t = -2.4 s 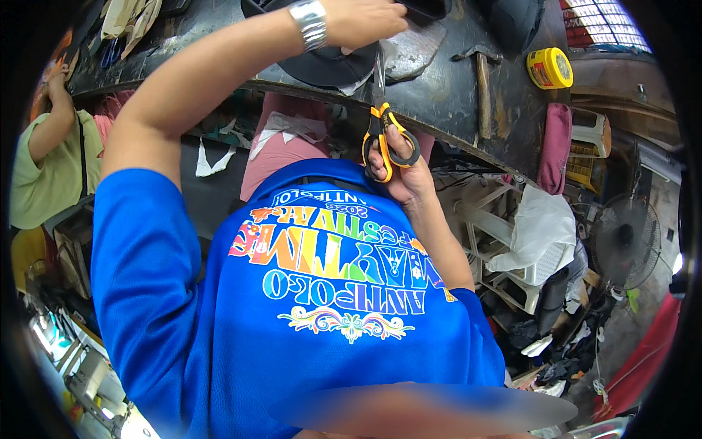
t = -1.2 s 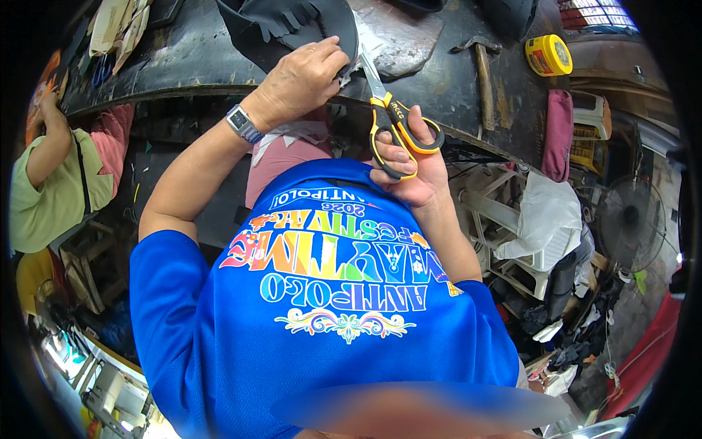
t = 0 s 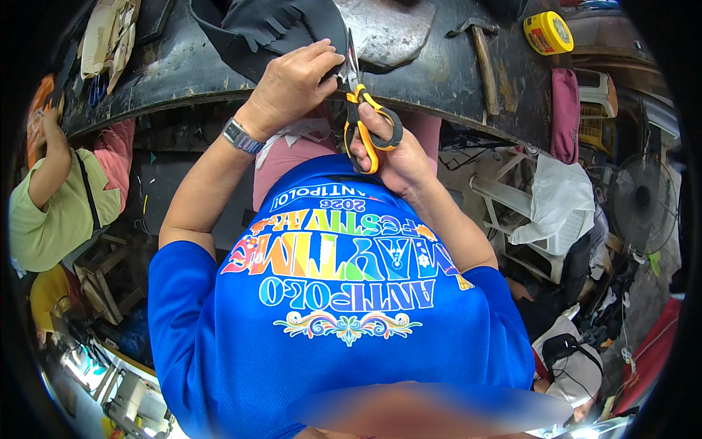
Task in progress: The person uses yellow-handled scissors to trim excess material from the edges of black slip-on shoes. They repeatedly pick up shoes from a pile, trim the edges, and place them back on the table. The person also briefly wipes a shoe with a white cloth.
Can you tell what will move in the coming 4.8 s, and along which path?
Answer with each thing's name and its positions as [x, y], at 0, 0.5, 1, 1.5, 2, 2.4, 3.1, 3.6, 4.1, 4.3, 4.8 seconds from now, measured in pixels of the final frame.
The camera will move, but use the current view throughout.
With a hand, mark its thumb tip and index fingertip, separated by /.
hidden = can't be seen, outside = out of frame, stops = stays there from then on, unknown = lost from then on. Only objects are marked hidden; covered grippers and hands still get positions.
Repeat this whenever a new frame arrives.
yellow-handled scissors: [358, 97] [354, 100] [348, 81] [351, 81] [367, 99] [365, 111] [354, 101] [354, 106] [356, 107] [365, 113] [363, 108]
black slip-on shoe: [269, 31] [265, 34] [262, 36] [275, 47] [290, 29] [274, 32] [234, 74] [239, 67] [249, 72] [254, 71] [249, 79]
left hand: [330, 75]/[339, 55] [315, 79]/[323, 61] [311, 90]/[320, 71] [276, 9]/[246, 16] [264, 30]/[261, 1] [254, 44]/[252, 4] [203, 81]/[226, 22] [210, 79]/outside [221, 81]/outside [227, 80]/outside [205, 81]/outside
right hand: [368, 102]/[355, 125] [376, 105]/[347, 134] [362, 85]/[348, 103] [365, 90]/[345, 100] [388, 140]/[352, 115] [377, 166]/[360, 133] [353, 155]/[370, 106] [361, 166]/[367, 107] [362, 158]/[367, 126] [372, 162]/[375, 136] [366, 167]/[379, 105]

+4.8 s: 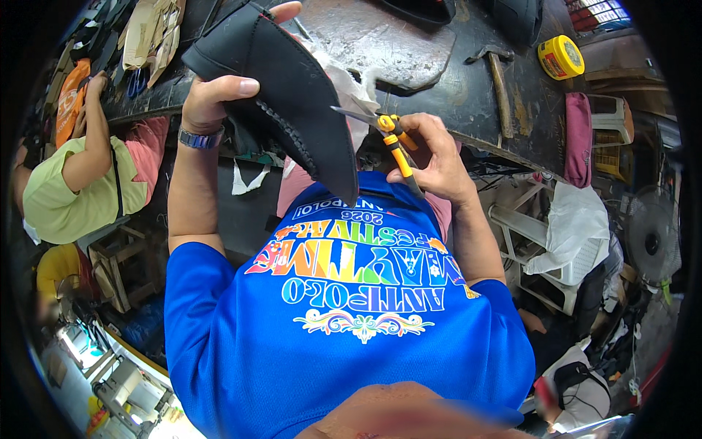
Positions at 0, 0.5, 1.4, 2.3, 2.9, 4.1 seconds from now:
yellow-handled scissors: [386, 126] [383, 126] [388, 132] [395, 141] [389, 139] [384, 148]
black slip-on shoe: [285, 90] [286, 95] [292, 86] [288, 74] [285, 78] [284, 91]
left hand: [248, 85]/[276, 17] [251, 86]/[279, 18] [272, 97]/[301, 25] [271, 96]/[290, 28] [284, 101]/[313, 45] [287, 125]/[317, 68]
right hand: [387, 182]/[400, 125] [385, 179]/[395, 131] [391, 185]/[400, 147] [391, 186]/[406, 163] [389, 188]/[399, 156] [401, 199]/[396, 162]

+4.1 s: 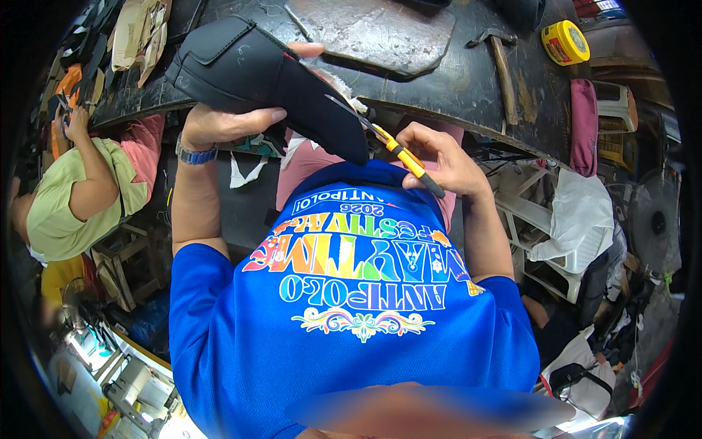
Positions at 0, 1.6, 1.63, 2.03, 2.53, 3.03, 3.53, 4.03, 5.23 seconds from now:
yellow-handled scissors: [384, 137] [396, 148] [397, 148] [410, 155] [401, 159] [389, 155] [390, 158] [387, 152] [396, 141]
black slip-on shoe: [274, 82] [288, 92] [288, 92] [278, 95] [280, 98] [289, 96] [281, 94] [290, 99] [307, 100]
left hand: [279, 118]/[309, 57] [298, 114]/[326, 66] [298, 115]/[325, 66] [272, 119]/[298, 61] [278, 129]/[306, 71] [290, 118]/[316, 67] [284, 117]/[308, 56] [295, 123]/[321, 60] [300, 109]/[324, 64]
right hand: [402, 190]/[397, 151] [414, 192]/[402, 165] [414, 191]/[402, 164] [425, 196]/[412, 165] [422, 199]/[412, 172] [408, 198]/[392, 172] [406, 202]/[402, 177] [398, 201]/[394, 174] [398, 186]/[400, 164]

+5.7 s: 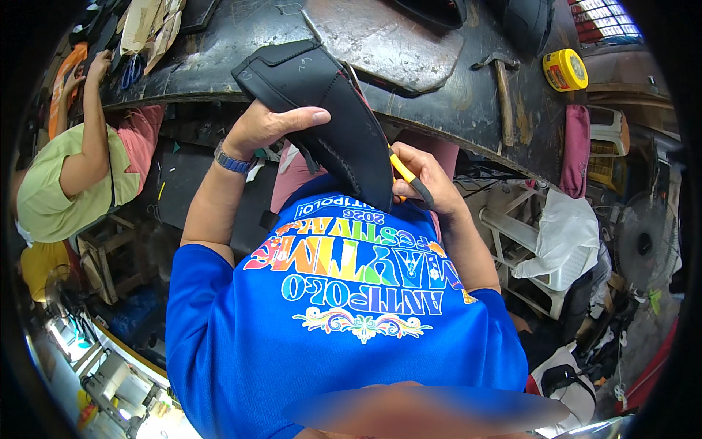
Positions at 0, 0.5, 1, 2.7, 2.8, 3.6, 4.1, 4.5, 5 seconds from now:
yellow-handled scissors: [393, 158] [394, 138] [514, 115] [538, 123] stops
black slip-on shoe: [327, 112] [324, 111] [366, 49] outside outside outside stops
white fabric scrap: [288, 157] [288, 157] [288, 157] [288, 157] [288, 157] [320, 139] hidden hidden hidden
left hand: [321, 117]/[326, 94] [314, 115]/[319, 90] [344, 63]/[350, 61] [290, 37]/[286, 22] [291, 37]/[287, 21] [370, 174]/[370, 171] [297, 112]/[299, 100] [322, 158]/[304, 151] [322, 126]/[317, 110]
right hand: [386, 190]/[384, 170] [396, 171]/[406, 161] [514, 136]/[522, 137] [507, 29]/[514, 22] [500, 27]/[510, 20] [426, 92]/[437, 77] [422, 91]/[432, 76] stops

